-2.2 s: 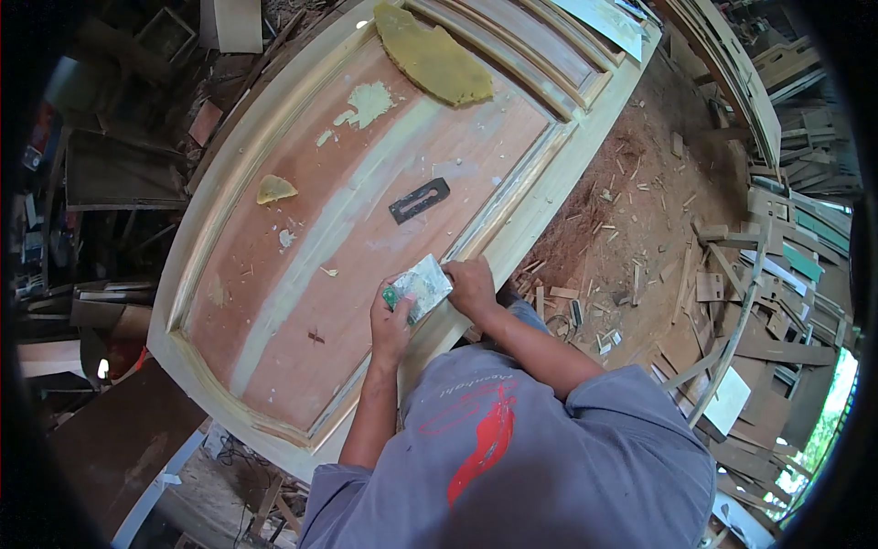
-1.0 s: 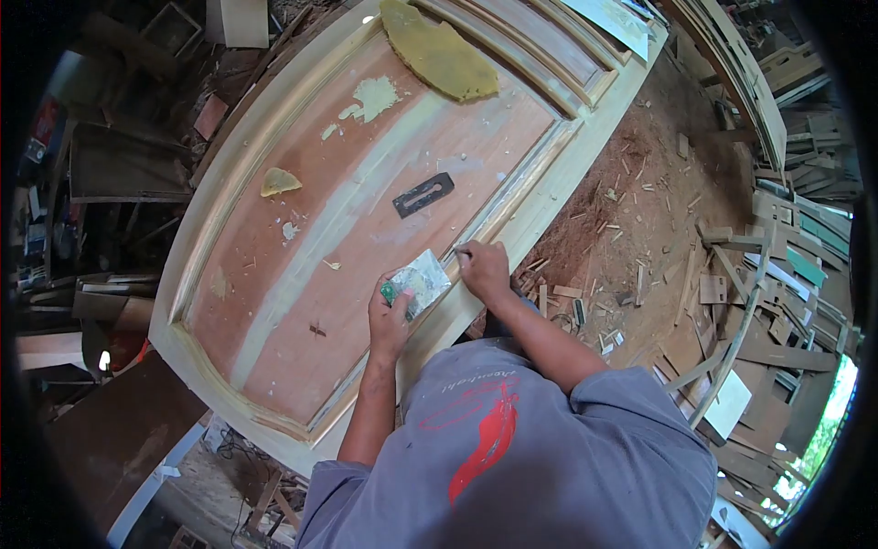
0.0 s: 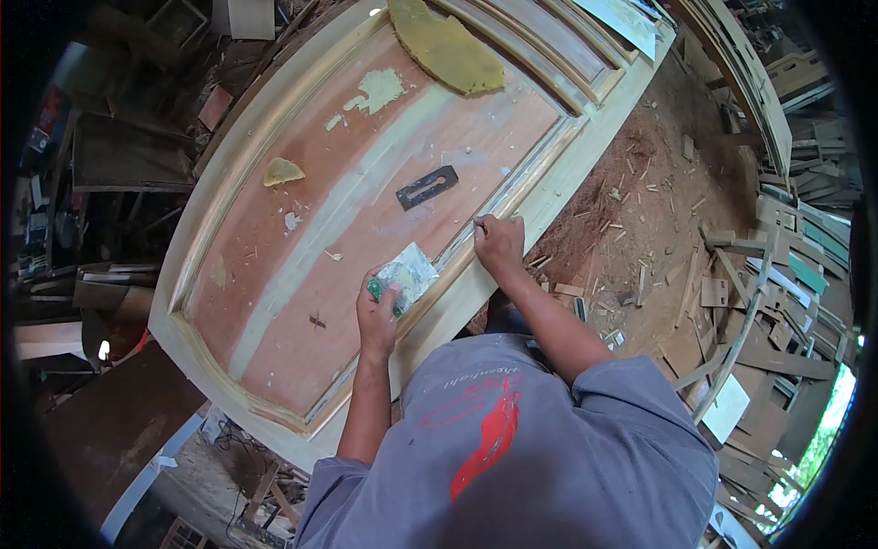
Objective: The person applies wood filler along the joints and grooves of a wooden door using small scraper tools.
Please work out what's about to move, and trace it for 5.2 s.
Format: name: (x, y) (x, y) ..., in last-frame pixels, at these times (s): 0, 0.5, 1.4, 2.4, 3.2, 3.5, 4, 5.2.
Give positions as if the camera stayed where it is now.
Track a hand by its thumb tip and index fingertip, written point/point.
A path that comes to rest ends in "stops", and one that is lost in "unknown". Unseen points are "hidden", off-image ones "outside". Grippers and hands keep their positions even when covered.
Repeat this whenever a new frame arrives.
wide putty knife with green handle: (403, 277) (381, 271) (427, 215) (640, 57) (625, 30) (623, 34) (568, 81) (451, 200)
small narrow scraper: (480, 222) (436, 275) (591, 162) (644, 16) (645, 22) (658, 22) (612, 34) (552, 126)
white mixing sheet with filler: (620, 19) (620, 19) (620, 19) (620, 19) outside outside (547, 14) (483, 56)
left hand: (395, 286)/(393, 268) (371, 281)/(369, 264) (418, 228)/(412, 208) (638, 56)/(631, 51) (624, 29)/(622, 30) (622, 33)/(620, 34) (566, 82)/(560, 77) (445, 208)/(442, 206)
right hand: (477, 228)/(479, 223) (435, 279)/(436, 277) (591, 165)/(588, 160) (644, 18)/(643, 16) (647, 24)/(644, 21) (659, 22)/(657, 21) (615, 35)/(611, 32) (555, 128)/(552, 125)

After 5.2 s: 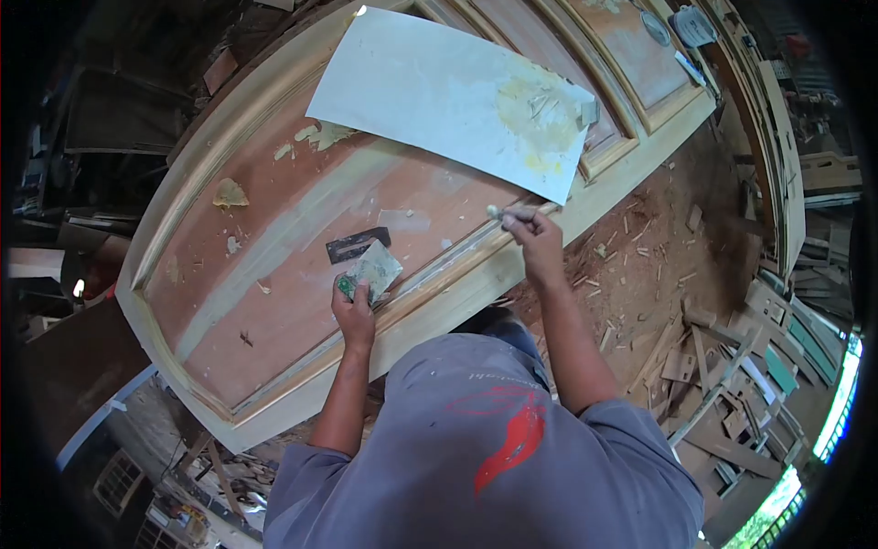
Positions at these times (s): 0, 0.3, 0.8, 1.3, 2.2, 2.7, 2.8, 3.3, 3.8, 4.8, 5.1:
wide putty knife with green handle: (372, 272) (354, 295) (345, 320) (352, 321) (353, 315) (354, 313) (355, 313) (356, 313) (356, 313) (314, 327) (316, 324)
small narrow scraper: (505, 214) (458, 268) (435, 272) (461, 256) (473, 248) (414, 288) (410, 293) (478, 243) (452, 268) (364, 323) (439, 287)
left hand: (363, 281)/(362, 275) (349, 305)/(346, 299) (341, 332)/(337, 322) (346, 331)/(343, 320) (347, 325)/(342, 315) (347, 324)/(344, 315) (347, 324)/(344, 315) (347, 324)/(344, 314) (348, 324)/(343, 314) (309, 340)/(305, 330) (309, 337)/(307, 328)
right hand: (507, 219)/(507, 212) (461, 272)/(463, 264) (432, 281)/(432, 274) (461, 262)/(463, 258) (470, 253)/(470, 250) (413, 294)/(415, 290) (413, 295)/(415, 292) (473, 246)/(476, 241) (448, 270)/(449, 265) (365, 330)/(365, 325) (432, 285)/(438, 283)

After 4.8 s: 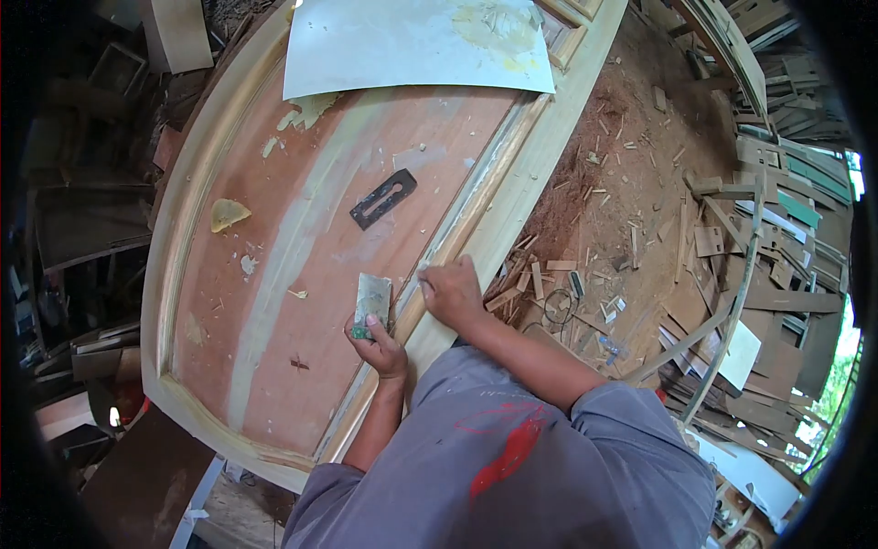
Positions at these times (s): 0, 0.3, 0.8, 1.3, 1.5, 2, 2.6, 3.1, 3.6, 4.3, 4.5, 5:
small narrow scraper: (423, 273) (484, 196) (507, 133) (479, 177) (451, 220) (510, 155) (505, 139) (470, 192) (434, 261) (498, 150) (495, 157) (482, 175)
right hand: (426, 279)/(424, 274) (477, 196)/(481, 195) (507, 131)/(509, 128) (479, 180)/(479, 179) (452, 227)/(452, 224) (503, 158)/(505, 153) (504, 136)/(507, 132) (471, 193)/(473, 191) (439, 254)/(440, 250) (500, 145)/(501, 140) (496, 151)/(496, 146) (483, 170)/(484, 165)

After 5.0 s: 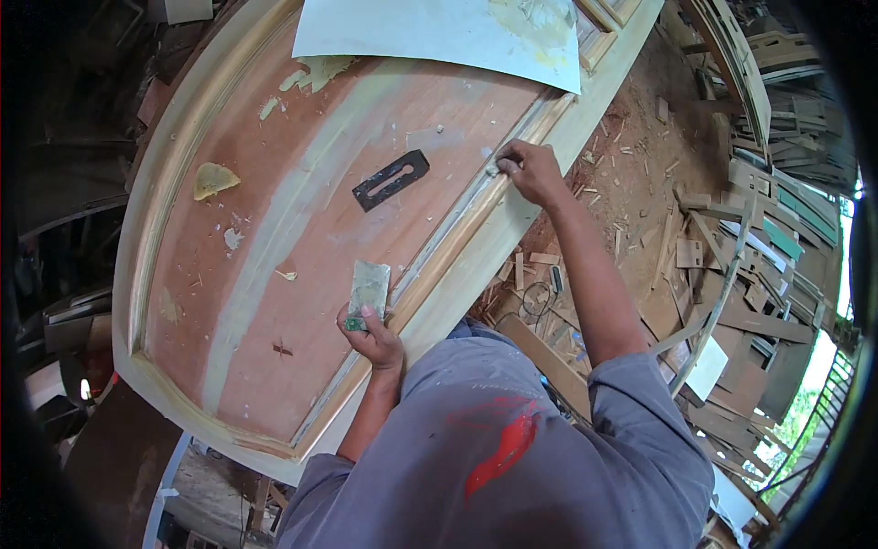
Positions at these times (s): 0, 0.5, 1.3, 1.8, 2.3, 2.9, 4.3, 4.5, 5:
wide putty knife with green handle: (368, 291) (368, 292) (369, 291) (368, 291) (361, 297) (352, 315) stops
small narrow scraper: (499, 167) (475, 205) (471, 207) (452, 250) (445, 244) (425, 280) (452, 231) (443, 245) (410, 294)
left hand: (363, 308)/(353, 302) (365, 309)/(354, 301) (365, 309)/(354, 301) (365, 310)/(353, 302) (358, 315)/(345, 307) (349, 334)/(341, 326) stops
right hand: (501, 163)/(503, 158) (481, 200)/(481, 196) (470, 205)/(472, 201) (444, 255)/(444, 251) (448, 251)/(447, 243) (424, 282)/(424, 279) (451, 237)/(452, 232) (442, 251)/(443, 246) (411, 300)/(412, 292)

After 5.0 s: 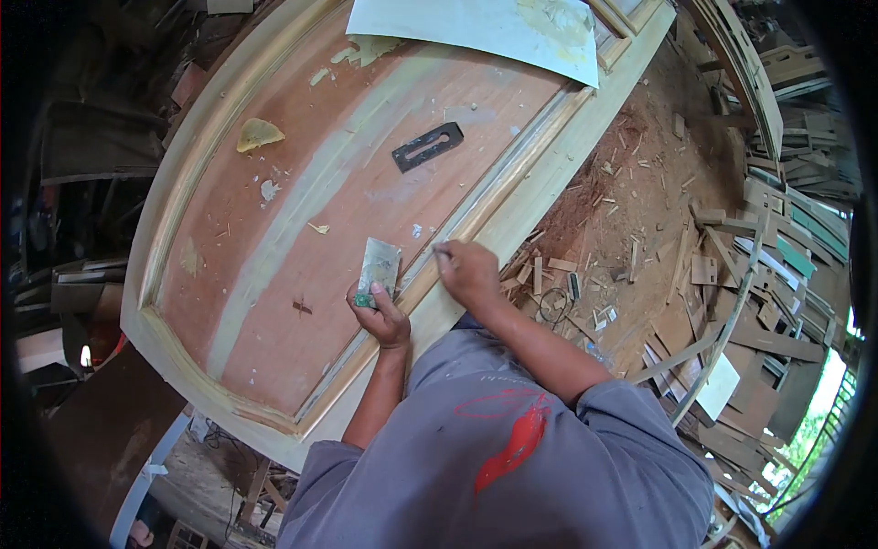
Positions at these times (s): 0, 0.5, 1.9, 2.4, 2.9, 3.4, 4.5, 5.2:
wide putty knife with green handle: (377, 269) (364, 272) (518, 205) (561, 170) (484, 129) (465, 126) (460, 127) (453, 134)
small narrow scraper: (440, 250) (434, 248) (576, 185) (637, 168) (623, 79) outside (554, 11) (555, 14)
left hand: (374, 286)/(364, 280) (358, 289)/(352, 283) (497, 200)/(510, 196) (543, 162)/(548, 160) (478, 132)/(471, 123) (461, 128)/(451, 128) (456, 129)/(445, 127) (449, 136)/(441, 136)
right hand: (441, 256)/(442, 249) (434, 256)/(434, 249) (581, 204)/(585, 191) (637, 180)/(639, 173) (621, 82)/(620, 77) outside (561, 9)/(553, 6) (559, 13)/(555, 10)

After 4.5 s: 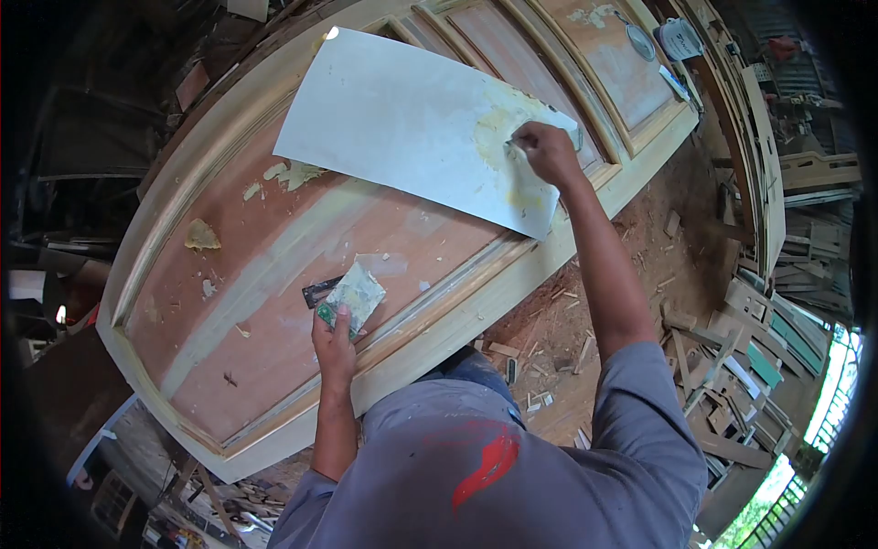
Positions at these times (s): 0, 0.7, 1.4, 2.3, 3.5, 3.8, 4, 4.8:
wide putty knife with green handle: (351, 298) (341, 308) (274, 387) (248, 416) (236, 425) stops
small narrow scraper: (516, 143) (518, 145) (389, 355) (306, 395) (306, 394) (281, 413) (328, 399) (326, 379)
left hand: (343, 306)/(340, 292) (332, 315)/(332, 304) (270, 397)/(267, 388) (246, 424)/(243, 420) (235, 432)/(232, 428) stops
right hand: (525, 142)/(518, 136) (523, 146)/(521, 139) (397, 362)/(397, 352) (308, 397)/(308, 395) (306, 398)/(306, 395) (282, 416)/(284, 411) (320, 395)/(325, 391) (325, 382)/(327, 378)

